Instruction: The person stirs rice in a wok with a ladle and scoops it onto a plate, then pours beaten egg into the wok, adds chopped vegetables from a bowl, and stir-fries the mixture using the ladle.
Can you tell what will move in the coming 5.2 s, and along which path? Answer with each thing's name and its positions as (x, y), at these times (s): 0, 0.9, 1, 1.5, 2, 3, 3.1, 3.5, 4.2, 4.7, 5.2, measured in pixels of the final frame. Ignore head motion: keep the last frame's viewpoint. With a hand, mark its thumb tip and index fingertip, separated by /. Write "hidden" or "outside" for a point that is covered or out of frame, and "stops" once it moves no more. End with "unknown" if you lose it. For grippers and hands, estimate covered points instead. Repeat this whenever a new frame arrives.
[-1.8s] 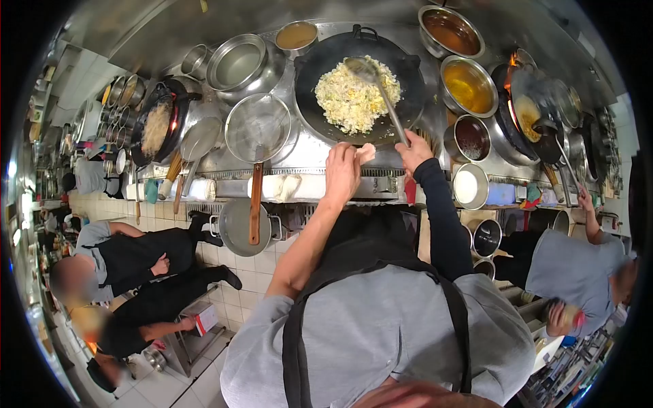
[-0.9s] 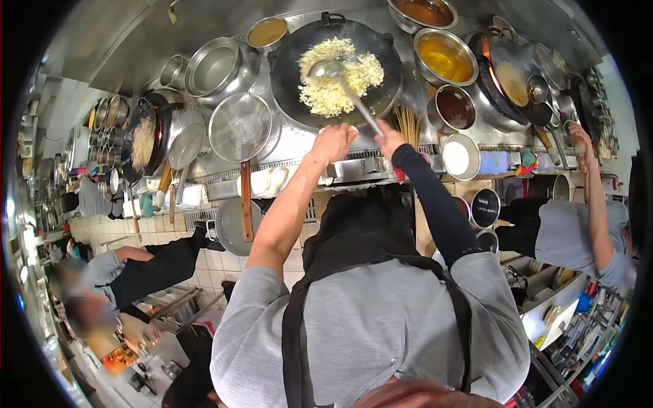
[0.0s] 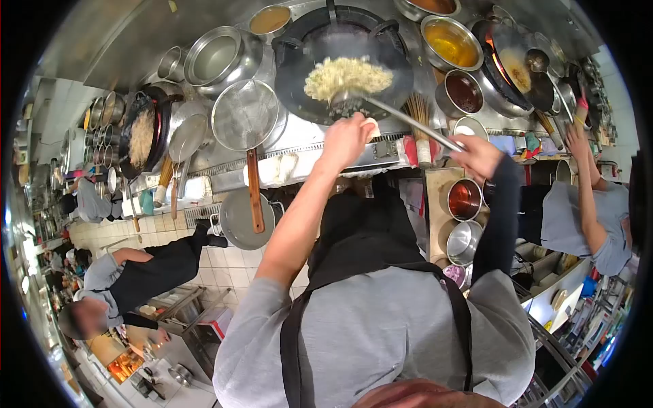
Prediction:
black wok: (345, 78) (341, 54) (339, 54) (340, 54) (341, 56) (340, 69) (339, 73) (337, 55) stops
long metal ladle with wooden grip: (398, 115) (362, 81) (374, 81) (367, 68) (353, 74) (389, 85) (396, 83) (387, 81) (359, 79) (353, 72) (373, 85)
pink cloth: (369, 129) (359, 115) (355, 116) (360, 111) (362, 115) (368, 135) (364, 150) (362, 114) stops
fried rice: (347, 79) (340, 63) (338, 62) (336, 56) (343, 60) (337, 57) (334, 40) (331, 59) (325, 61) (333, 57) (334, 59)
left hand: (370, 126)/(361, 127) (358, 129)/(353, 111) (356, 143)/(350, 121) (365, 116)/(360, 111) (367, 113)/(359, 118) (372, 139)/(363, 137) (369, 155)/(360, 151) (366, 117)/(358, 118) stops
right hand: (451, 149)/(445, 135) (385, 131)/(377, 130) (395, 139)/(398, 128) (385, 115)/(388, 95) (376, 118)/(376, 99) (427, 131)/(427, 114) (439, 141)/(438, 123) (421, 128)/(420, 110) (385, 110)/(378, 107) (380, 118)/(375, 116) (391, 132)/(391, 131)

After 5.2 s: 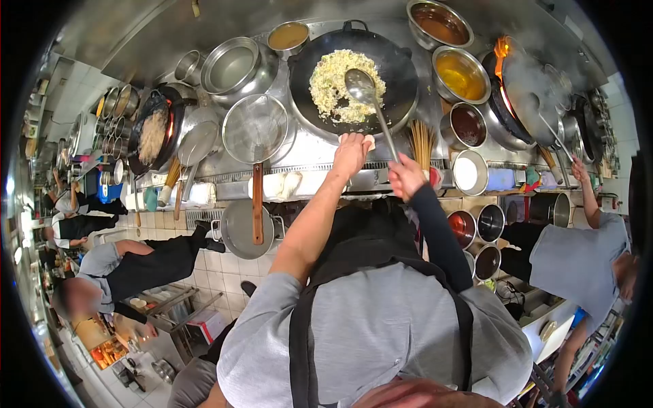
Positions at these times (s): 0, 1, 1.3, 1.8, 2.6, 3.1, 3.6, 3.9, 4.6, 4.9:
black wok: (353, 82) (356, 81) (359, 81) (360, 86) (353, 108) (352, 103) (353, 83) stops
long metal ladle with wooden grip: (380, 116) (369, 101) (370, 82) (436, 119) (397, 120) (393, 121) (386, 103) (401, 121) (403, 124) (383, 107)
pink cloth: (366, 142) (365, 143) (364, 144) (356, 144) (370, 186) (368, 176) (366, 143) (365, 147) (363, 139) (365, 142)
left hand: (369, 143)/(362, 143) (364, 148)/(362, 145) (357, 153)/(356, 140) (336, 157)/(333, 148) (375, 193)/(367, 188) (373, 183)/(364, 178) (357, 154)/(364, 138) (352, 160)/(361, 141) (358, 141)/(354, 137) (352, 158)/(362, 139)
right hand: (392, 163)/(393, 162) (387, 133)/(381, 129) (376, 123)/(382, 111) (476, 160)/(469, 141) (421, 175)/(423, 160) (415, 169)/(419, 150) (400, 147)/(402, 126) (429, 156)/(423, 132) (416, 189)/(417, 172) (391, 137)/(389, 135)

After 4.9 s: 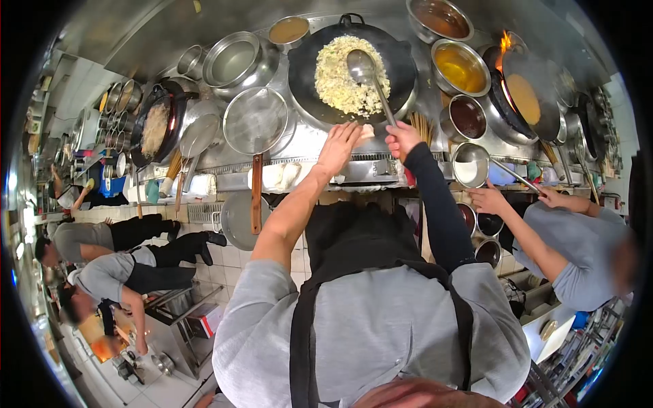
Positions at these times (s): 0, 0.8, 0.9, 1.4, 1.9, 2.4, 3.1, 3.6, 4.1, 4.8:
long metal ladle with wooden grip: (381, 97) (392, 69) (372, 66) (427, 129) (405, 115) (403, 111) (368, 69) (424, 134) (394, 117) (421, 121)
pink cloth: (362, 132) (350, 144) (369, 161) (366, 171) stops
white cloth: (282, 176) (282, 176) (282, 176) (282, 176) (282, 176) (289, 172) (316, 186) (309, 194) (317, 187) (320, 191)
left hand: (349, 148)/(359, 129) (348, 159)/(348, 148) (362, 178)/(370, 163) (366, 195)/(369, 180) (307, 167)/(295, 154) (299, 181)/(278, 163) (316, 178)/(329, 179) (317, 190)/(313, 178) (327, 184)/(324, 172) (331, 190)/(327, 178)
right hand: (388, 127)/(386, 125) (394, 103)/(401, 97) (375, 99)/(380, 98) (467, 171)/(463, 152) (430, 146)/(426, 129) (412, 161)/(416, 148) (364, 99)/(365, 98) (458, 176)/(455, 157) (421, 153)/(419, 138) (456, 172)/(455, 153)

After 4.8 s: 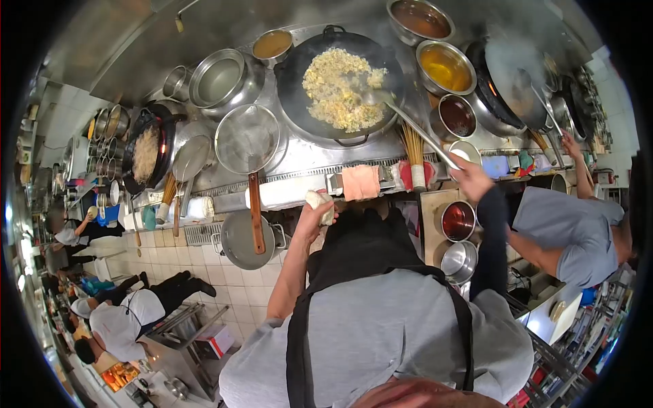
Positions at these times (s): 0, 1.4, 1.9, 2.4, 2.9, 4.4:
black wok: (341, 86) (341, 86) (341, 86) (341, 86) (341, 86) (345, 102)
long metal ladle with wooden grip: (414, 126) (392, 115) (382, 88) (352, 108) (360, 85) (388, 124)
white cloth: (320, 205) (318, 198) (328, 208) (325, 209) (329, 194) (352, 176)
left hand: (331, 203)/(326, 191) (328, 194)/(322, 185) (337, 205)/(332, 196) (333, 206)/(327, 196) (336, 189)/(336, 189) (360, 170)/(363, 169)
right hand: (453, 173)/(450, 155) (411, 145)/(410, 143) (398, 113)/(400, 115) (366, 143)/(364, 140) (366, 119)/(368, 113) (420, 168)/(417, 153)

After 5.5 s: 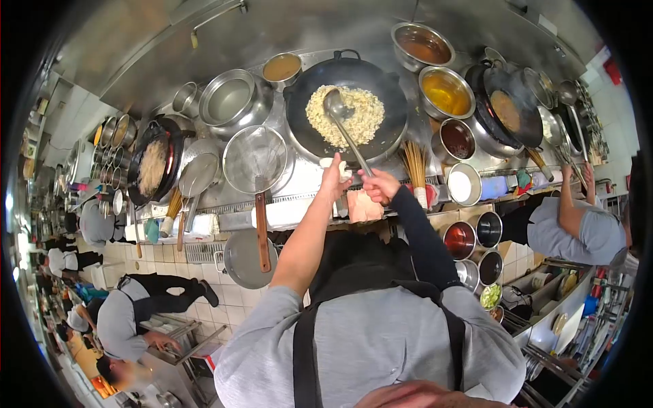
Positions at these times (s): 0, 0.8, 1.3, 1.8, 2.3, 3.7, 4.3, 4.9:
black wok: (345, 110) (348, 109) (348, 109) (348, 109) (348, 109) (347, 138) (346, 135) (358, 194)
long metal ladle with wooden grip: (349, 140) (389, 137) (395, 157) (374, 109) (403, 165) (391, 177) (403, 151) (380, 273)
white cloth: (335, 167) (317, 231) (340, 228) (353, 215) (332, 194) (332, 181) (319, 199) (309, 248)
fried rice: (346, 115) (344, 114) (348, 111) (354, 112) (354, 108) (349, 138) (350, 109) (369, 210)
left hand: (339, 157)/(344, 163) (323, 221)/(329, 227) (344, 217)/(349, 226) (358, 205)/(364, 211) (323, 180)/(335, 185) (342, 178)/(343, 181) (330, 200)/(329, 199) (319, 249)/(320, 247)
right hand: (368, 182)/(370, 176) (403, 170)/(402, 163) (412, 206)/(417, 190) (381, 144)/(380, 139) (435, 200)/(432, 182) (427, 215)/(424, 198) (390, 201)/(401, 188) (379, 303)/(371, 294)

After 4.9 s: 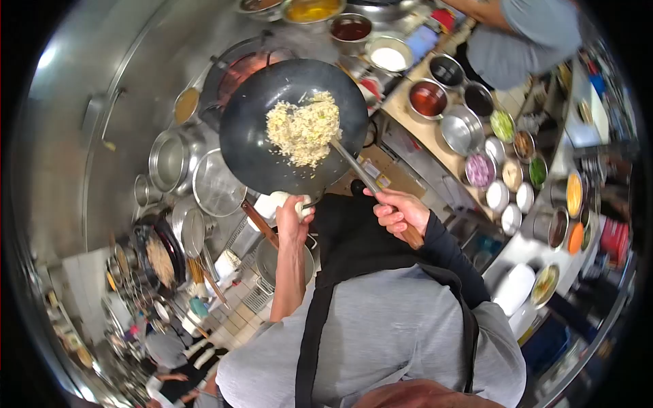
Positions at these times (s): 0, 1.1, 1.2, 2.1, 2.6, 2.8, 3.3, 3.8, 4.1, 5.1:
black wok: (294, 129) (460, 300) (441, 299) (418, 288) (420, 262) (405, 274) (389, 292) (374, 272) (382, 290) (384, 289)
long metal ladle with wooden grip: (357, 168) (498, 338) (489, 324) (450, 322) (446, 299) (464, 299) (391, 296) (415, 312) (389, 299) (406, 318)
white cloth: (292, 203) (397, 300) (376, 302) (357, 310) (373, 295) (354, 307) (346, 307) (336, 310) (342, 300) (337, 298)
fried rice: (303, 129) (454, 299) (435, 301) (418, 293) (428, 260) (409, 252) (384, 274) (417, 286) (382, 277) (410, 287)
left hand: (300, 197)/(300, 195) (403, 305)/(401, 302) (382, 306)/(380, 304) (366, 308)/(365, 311) (377, 295)/(377, 294) (363, 308)/(362, 305) (355, 305)/(355, 305) (346, 310)/(345, 306) (350, 299)/(350, 300) (345, 297)/(343, 300)
right hand: (382, 195)/(369, 194) (479, 352)/(476, 346) (471, 329)/(469, 326) (428, 357)/(440, 354) (420, 343)/(429, 333) (429, 339)/(443, 330) (393, 304)/(389, 307) (408, 326)/(406, 325) (392, 310)/(388, 312) (413, 336)/(402, 333)

